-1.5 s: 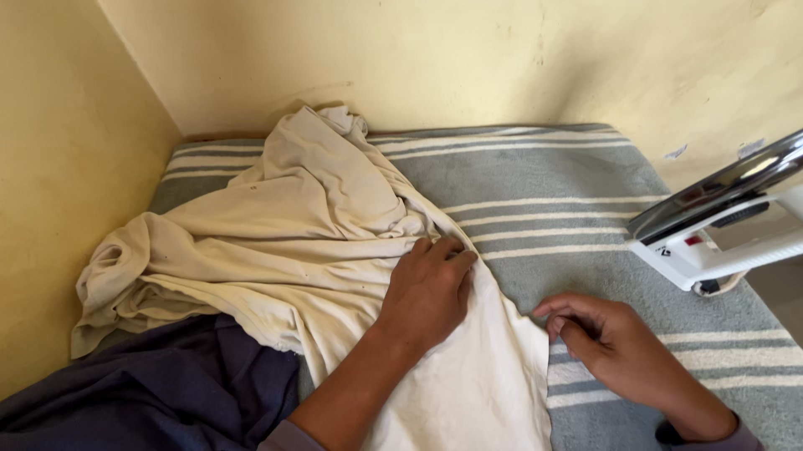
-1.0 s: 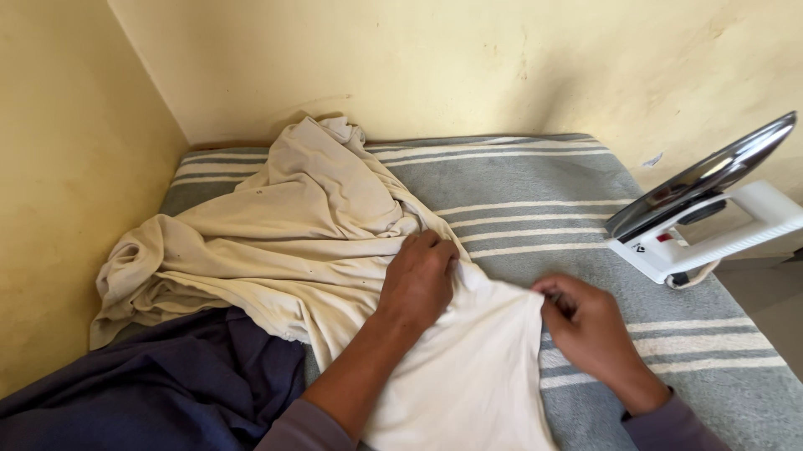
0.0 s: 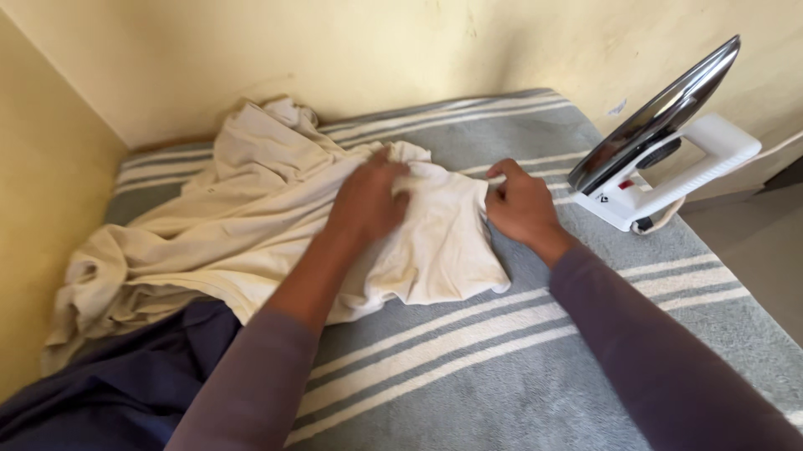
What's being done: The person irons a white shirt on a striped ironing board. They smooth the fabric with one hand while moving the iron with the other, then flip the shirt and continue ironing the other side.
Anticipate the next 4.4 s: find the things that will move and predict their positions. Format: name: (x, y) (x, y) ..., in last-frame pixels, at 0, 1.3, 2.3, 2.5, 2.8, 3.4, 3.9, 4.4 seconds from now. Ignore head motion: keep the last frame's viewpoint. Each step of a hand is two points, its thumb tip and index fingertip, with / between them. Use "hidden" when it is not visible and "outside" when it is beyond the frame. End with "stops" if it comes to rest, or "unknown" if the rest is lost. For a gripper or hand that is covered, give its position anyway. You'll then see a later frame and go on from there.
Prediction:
white and chrome clothes iron: (660, 153) (660, 153) (660, 153) (660, 153) (660, 153) (660, 153) (651, 155) (612, 174)
left hand: (402, 195)/(403, 171) (444, 309)/(433, 295) (402, 272)/(399, 251) (404, 292)/(402, 255) (451, 314)/(427, 227) (503, 333)/(481, 259) (436, 263)/(408, 208) (398, 254)/(405, 216)
right hand: (493, 193)/(490, 177) (476, 237)/(490, 231) (490, 286)/(472, 267) (477, 229)/(479, 217) (477, 217)/(479, 196) (672, 153)/(679, 159) (698, 139)/(700, 150) (613, 109)/(645, 82)

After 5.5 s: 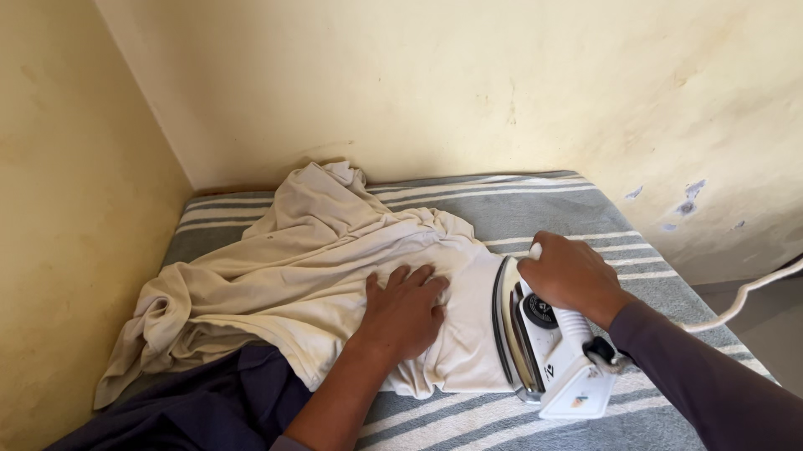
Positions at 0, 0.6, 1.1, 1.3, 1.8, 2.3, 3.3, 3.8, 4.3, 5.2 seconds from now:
white and chrome clothes iron: (550, 336) (547, 336) (538, 387) (534, 392) (529, 361) (520, 319) (506, 414) (519, 374) (520, 322) (574, 352)
left hand: (438, 311)/(444, 282) (434, 309)/(439, 276) (435, 313)/(439, 280) (436, 315)/(440, 277) (432, 323)/(423, 305) (431, 318)/(424, 300) (410, 398)/(427, 291) (415, 401)/(423, 290) (415, 403)/(423, 291) (421, 389)/(426, 290)
right hand: (527, 266)/(537, 255) (522, 267)/(538, 262) (492, 307)/(508, 312) (490, 307)/(509, 309) (497, 280)/(517, 279) (498, 248)/(514, 251) (471, 353)/(487, 337) (481, 294)/(502, 276) (493, 251)/(513, 237) (538, 280)/(558, 261)

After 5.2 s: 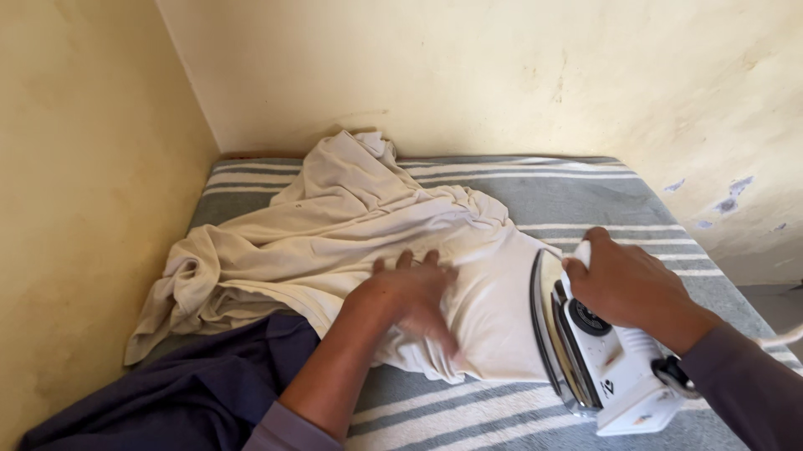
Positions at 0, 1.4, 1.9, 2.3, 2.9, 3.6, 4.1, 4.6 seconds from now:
white and chrome clothes iron: (602, 341) (595, 323) (607, 381) (607, 405) (581, 413) (625, 382) (611, 313) (606, 304)
left hand: (442, 365)/(450, 267) (503, 392)/(479, 274) (501, 394)/(480, 274) (499, 395)/(481, 274) (476, 401)/(482, 277) (483, 383)/(482, 276) (483, 381)/(482, 274) (482, 383)/(473, 270)
right hand: (570, 264)/(592, 246) (566, 250)/(589, 233) (570, 310)/(592, 290) (570, 346)/(591, 318) (574, 407)/(572, 385) (580, 305)/(597, 289) (589, 242)/(605, 223) (587, 235)/(604, 215)

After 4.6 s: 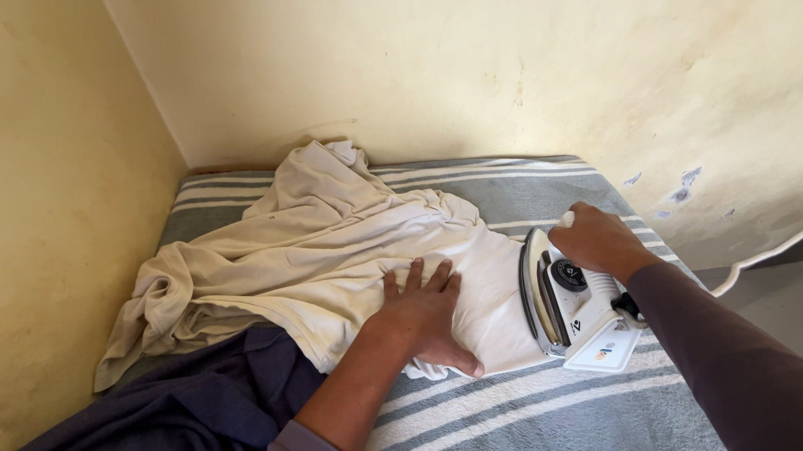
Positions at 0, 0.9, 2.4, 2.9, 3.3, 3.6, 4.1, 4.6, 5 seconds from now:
white and chrome clothes iron: (578, 298) (605, 358) (565, 367) (502, 305) (513, 303) (521, 304) (543, 309) (560, 316) (573, 331)
left hand: (467, 382)/(452, 273) (505, 329)/(506, 307) (457, 286)/(473, 272) (448, 284)/(446, 275) (442, 285)/(436, 282) stops
right hand: (557, 233)/(571, 214) (569, 284)/(580, 275) (532, 281)/(541, 273) (497, 240)/(520, 238) (502, 241)/(521, 228) (508, 242)/(527, 220) (528, 246)/(545, 223) (536, 250)/(556, 230) (542, 263)/(561, 244)

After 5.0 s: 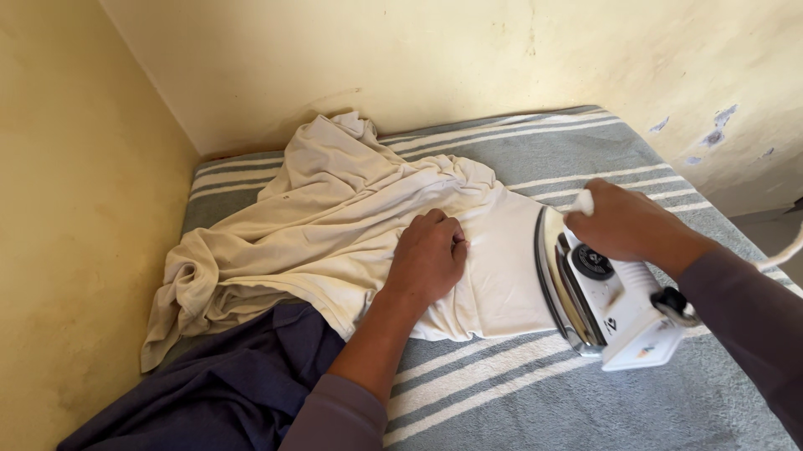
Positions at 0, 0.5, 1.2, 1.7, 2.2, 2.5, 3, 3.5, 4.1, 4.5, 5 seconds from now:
white and chrome clothes iron: (604, 286) (629, 312) (645, 356) (640, 378) (615, 332) (596, 293) (578, 265) (571, 254) (564, 249) (566, 266) (564, 303)
right hand: (569, 218)/(589, 197) (587, 240)/(606, 230) (591, 277)/(614, 270) (582, 308)/(592, 295) (554, 265)/(569, 247) (550, 223)/(568, 204) (550, 197)/(565, 184) (551, 189)/(569, 177) (549, 182)/(566, 173) (544, 198)/(564, 186) (532, 229)/(554, 219)

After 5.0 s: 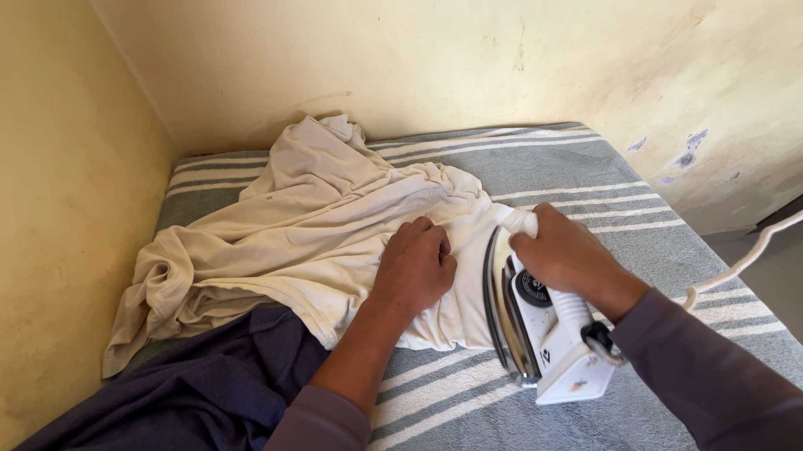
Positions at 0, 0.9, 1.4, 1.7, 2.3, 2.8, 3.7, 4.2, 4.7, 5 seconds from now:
white and chrome clothes iron: (546, 313) (516, 300) (509, 269) (513, 267) (526, 292) (525, 280) (548, 282) (561, 282) (575, 281) (576, 284)
right hand: (517, 239)/(538, 230) (487, 227)/(510, 228) (493, 203)/(503, 210) (499, 205)/(507, 210) (497, 223)/(523, 196) (507, 217)/(531, 206) (521, 213)/(541, 193) (531, 215)/(550, 202) (534, 220)/(548, 205) (535, 220)/(552, 204)

